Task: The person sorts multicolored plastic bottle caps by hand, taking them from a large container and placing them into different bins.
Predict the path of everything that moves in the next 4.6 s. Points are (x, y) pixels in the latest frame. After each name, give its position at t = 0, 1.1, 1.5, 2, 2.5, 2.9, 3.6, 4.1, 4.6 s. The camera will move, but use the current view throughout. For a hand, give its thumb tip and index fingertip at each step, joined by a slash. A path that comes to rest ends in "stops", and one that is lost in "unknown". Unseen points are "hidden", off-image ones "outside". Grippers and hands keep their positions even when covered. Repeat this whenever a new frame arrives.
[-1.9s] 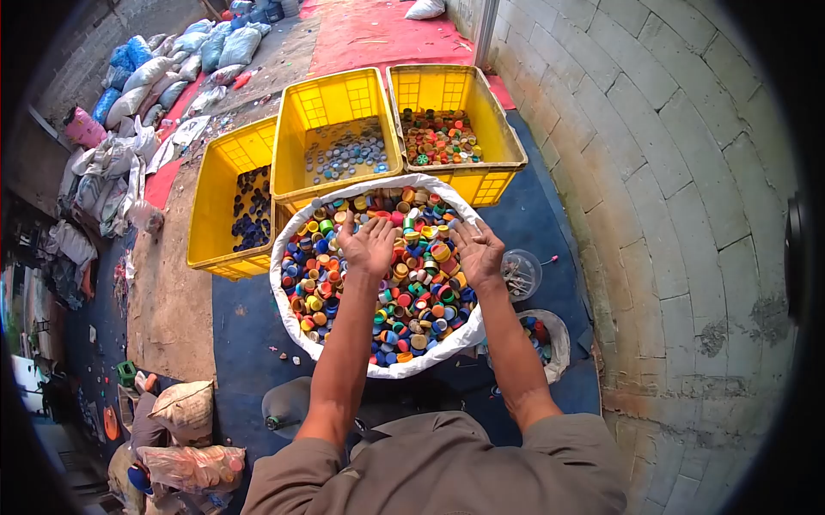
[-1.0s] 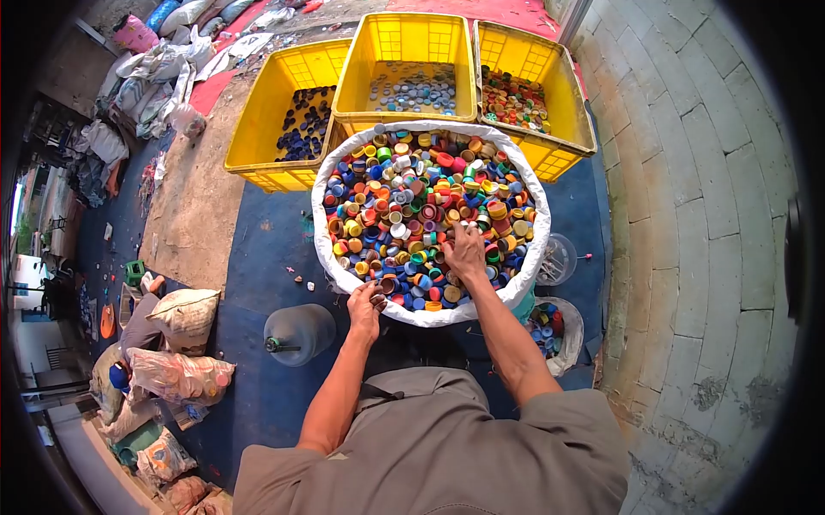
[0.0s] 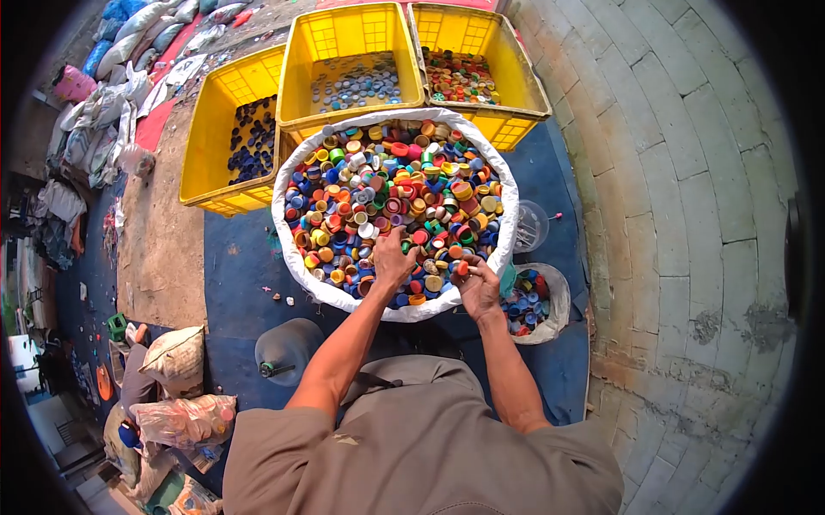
handful of red bottle caps: hidden (375, 279) (365, 304) (364, 298) (357, 296) hidden hidden (360, 284) (436, 151)
handful of orange and red bottle caps: (463, 270) hidden hidden hidden hidden (428, 282) (417, 288) (425, 290) (475, 162)
left hand: (417, 249)/(404, 229) (369, 262)/(376, 264) (360, 284)/(366, 285) (363, 279)/(368, 278) (357, 274)/(359, 275) (336, 232)/(321, 221) (337, 218)/(327, 211) (360, 264)/(369, 266) (408, 124)/(444, 133)
right hand: (474, 265)/(467, 256) (456, 249)/(451, 231) (441, 241)/(433, 223) (443, 240)/(439, 219) (440, 236)/(438, 218) (427, 271)/(419, 259) (419, 284)/(411, 269) (425, 281)/(420, 272) (496, 180)/(468, 161)

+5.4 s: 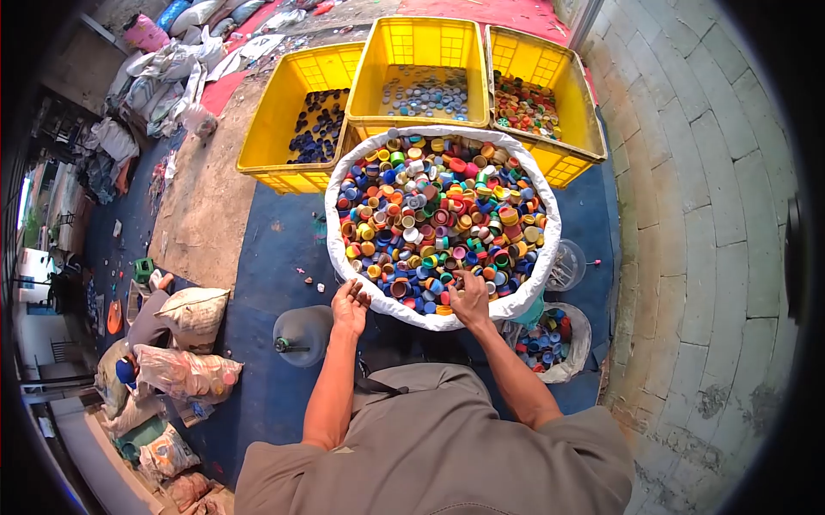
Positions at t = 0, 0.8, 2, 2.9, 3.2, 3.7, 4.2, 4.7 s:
handful of orange bottle caps: hidden hidden (479, 327) hidden hidden hidden hidden (476, 305)
left hand: (350, 280)/(355, 280) (359, 282)/(361, 281) (449, 307)/(441, 283) (390, 285)/(395, 285) (379, 287)/(382, 289) (399, 286)/(400, 287) (392, 292)/(392, 293) (432, 287)/(425, 283)
right hand: (453, 289)/(457, 274) (428, 289)/(432, 261) (495, 322)/(487, 324) (444, 287)/(459, 272) (446, 286)/(457, 270) (446, 284)/(459, 269) (440, 282)/(451, 268) (480, 298)/(479, 291)

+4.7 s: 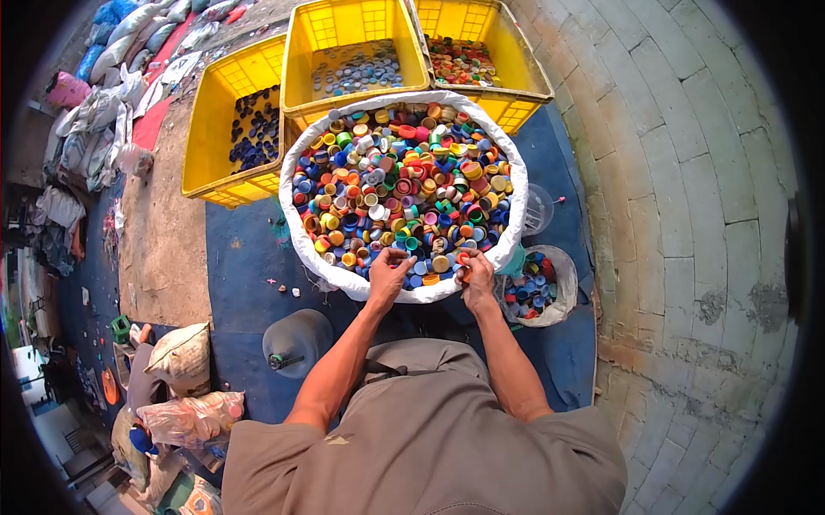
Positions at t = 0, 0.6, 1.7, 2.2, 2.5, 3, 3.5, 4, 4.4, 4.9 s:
handful of orange bottle caps: (463, 267) (481, 286) (441, 261) hidden hidden hidden hidden hidden hidden hidden
handful of white bottle caps: hidden hidden hidden hidden hidden hidden (371, 214) (370, 215) (407, 249) (442, 281)
left hand: (413, 259)/(405, 257) (432, 239)/(440, 226) (397, 237)/(408, 238) (380, 99)/(402, 114) (336, 227)/(346, 227) (342, 281)/(345, 279) (326, 312)/(329, 311) (321, 318)/(325, 316) (344, 277)/(342, 275) (389, 216)/(375, 207)
right hand: (465, 258)/(462, 252) (482, 276)/(477, 265) (453, 260)/(441, 249) (529, 155)/(515, 131) (468, 250)/(466, 237) (417, 247)/(418, 235) (372, 225)/(380, 198) (366, 223)/(376, 197) (420, 239)/(406, 233) (462, 273)/(449, 267)

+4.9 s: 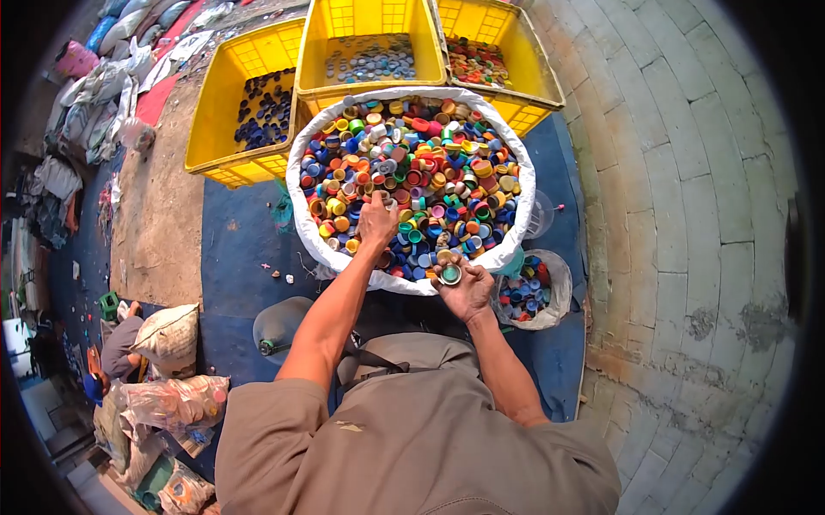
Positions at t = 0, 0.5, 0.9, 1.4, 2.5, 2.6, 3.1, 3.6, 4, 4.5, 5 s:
handful of white bottle caps: (450, 273) (451, 261) (431, 239) (418, 247) (482, 286) (480, 284) (444, 253) (432, 249) (422, 246) (408, 242) (410, 247)
handful of white and cream bottle caps: hidden hidden hidden hidden hidden hidden (368, 202) (331, 269) (337, 273) (385, 256) (387, 254)
left hand: (398, 206)/(385, 195) (388, 203)/(385, 197) (415, 229)/(416, 239) (411, 242)/(421, 252) (383, 197)/(374, 186) (383, 196)/(373, 185) (373, 201)/(372, 204) (316, 257)/(331, 255) (322, 253)/(334, 255) (409, 252)/(409, 235) (413, 258)/(412, 233)
right hand: (470, 267)/(458, 260) (443, 271)/(445, 250) (427, 253)/(432, 229) (415, 259)/(419, 234) (492, 275)/(486, 275) (490, 273)/(485, 272) (435, 232)/(441, 241) (364, 181)/(386, 176) (371, 194)/(380, 186) (408, 246)/(416, 237) (416, 260)/(418, 247)

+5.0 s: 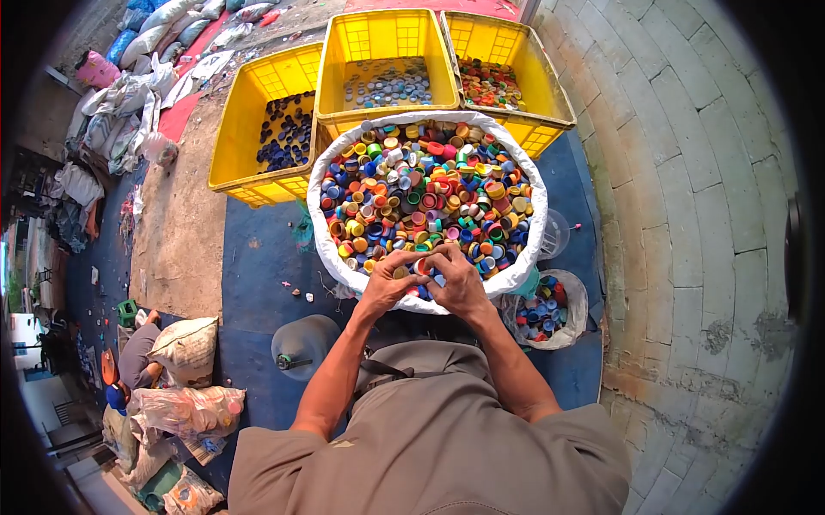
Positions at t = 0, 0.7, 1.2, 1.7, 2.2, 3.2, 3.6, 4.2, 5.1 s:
handful of white bottle caps: (423, 267) (441, 264) (453, 263) (467, 275) (519, 71) hidden hidden hidden hidden
handful of white and cream bottle caps: (401, 273) (401, 267) (405, 272) (429, 263) hidden hidden hidden hidden hidden
left hand: (426, 277)/(425, 254) (413, 265)/(415, 261) (405, 257)/(413, 249) (428, 245)/(437, 247) (413, 130)/(433, 144) (367, 294)/(372, 297) (364, 293)/(365, 294) (383, 279)/(383, 264) (340, 298)/(347, 295)
right hand: (429, 279)/(430, 267) (427, 282)/(424, 242) (447, 249)/(445, 238) (479, 268)/(468, 257) (551, 185)/(539, 163) (423, 282)/(416, 260) (396, 277)/(382, 256) (429, 281)/(434, 252) (405, 283)/(393, 253)

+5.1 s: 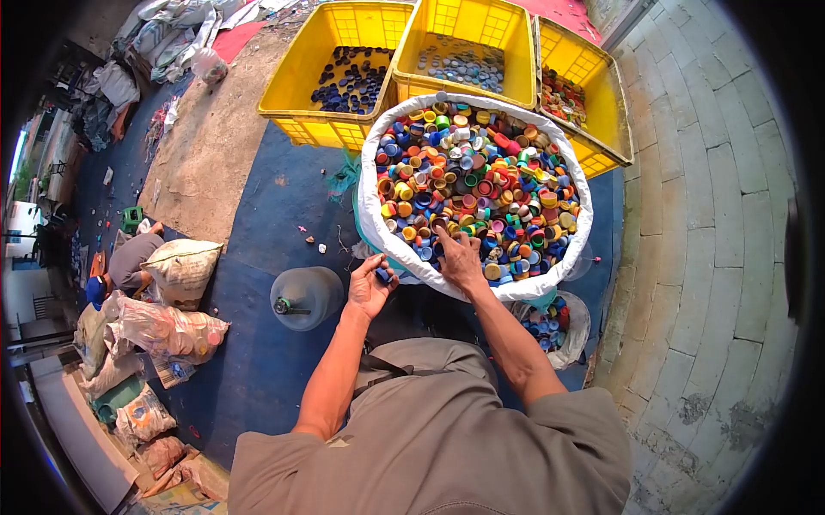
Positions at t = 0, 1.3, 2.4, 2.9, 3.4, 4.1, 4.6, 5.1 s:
handful of dark blue bottle caps: (383, 274) hidden (386, 261) (412, 262) (449, 262) (401, 108) hidden hidden
handful of dark blue bottle caps: hidden (498, 293) hidden hidden (485, 285) (437, 119) hidden hidden
left hand: (376, 257)/(383, 255) (444, 257)/(441, 245) (376, 247)/(389, 242) (418, 246)/(420, 240) (454, 246)/(459, 248) (352, 103)/(390, 116) (373, 222)/(374, 222) (420, 252)/(409, 238)
right hand: (441, 260)/(440, 227) (508, 290)/(503, 280) (454, 256)/(464, 228) (474, 230)/(474, 222) (501, 277)/(491, 267) (461, 125)/(458, 121) (490, 231)/(489, 215) (495, 280)/(495, 265)

